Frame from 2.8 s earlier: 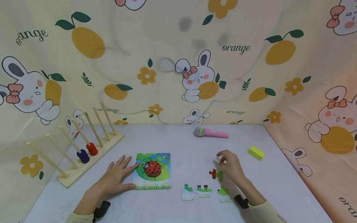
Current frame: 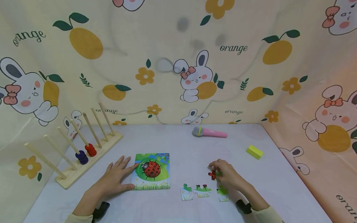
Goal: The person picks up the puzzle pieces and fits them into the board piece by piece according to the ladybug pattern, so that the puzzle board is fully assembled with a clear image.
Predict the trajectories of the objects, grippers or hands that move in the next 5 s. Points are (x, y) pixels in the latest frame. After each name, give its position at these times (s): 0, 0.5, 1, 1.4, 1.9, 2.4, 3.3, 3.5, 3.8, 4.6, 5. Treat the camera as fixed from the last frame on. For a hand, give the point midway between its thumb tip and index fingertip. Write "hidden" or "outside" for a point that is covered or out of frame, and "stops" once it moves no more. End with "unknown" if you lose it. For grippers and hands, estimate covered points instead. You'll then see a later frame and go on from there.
red and green puzzle piece: (215, 175) (215, 174) (215, 173) (212, 172) (181, 165) (161, 165) (161, 168) stops
right hand: (216, 173) (217, 172) (217, 174) (213, 172) (183, 164) (162, 166) (161, 169) (162, 169) (162, 169) (164, 180) (163, 185)

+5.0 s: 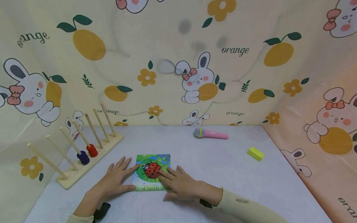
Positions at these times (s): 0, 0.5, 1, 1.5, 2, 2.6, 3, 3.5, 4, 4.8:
dark green and white corner puzzle piece: (187, 195) (187, 195) (187, 195) (187, 194) (187, 193) (187, 193) (187, 193) (186, 194) (186, 194) (159, 180)

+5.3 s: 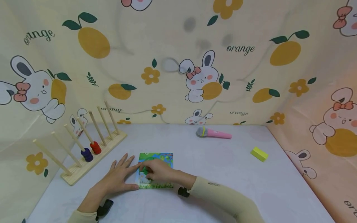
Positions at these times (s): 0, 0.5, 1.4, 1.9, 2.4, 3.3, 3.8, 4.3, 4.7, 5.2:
right hand: (146, 174) (146, 175) (147, 178) (146, 177) (151, 193) unknown

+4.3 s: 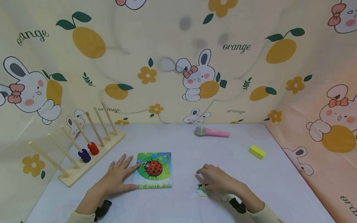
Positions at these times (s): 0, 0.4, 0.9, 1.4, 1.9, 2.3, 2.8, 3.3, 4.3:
puzzle piece with ladybug legs and grass: (202, 191) (202, 191) (202, 190) (202, 190) (203, 191) (202, 190) (201, 189) (169, 180) (152, 180)
right hand: (203, 181) (207, 187) (206, 188) (207, 190) (206, 190) (206, 191) (204, 190) (173, 177) (156, 175)

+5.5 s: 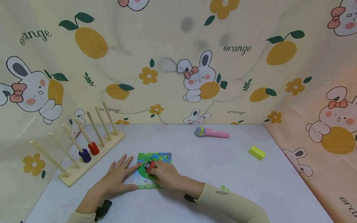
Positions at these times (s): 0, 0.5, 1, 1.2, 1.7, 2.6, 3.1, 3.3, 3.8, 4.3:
right hand: (155, 180) (153, 183) (153, 196) (154, 196) (154, 196) (204, 188) (224, 193) (224, 194) (226, 196) (224, 193)

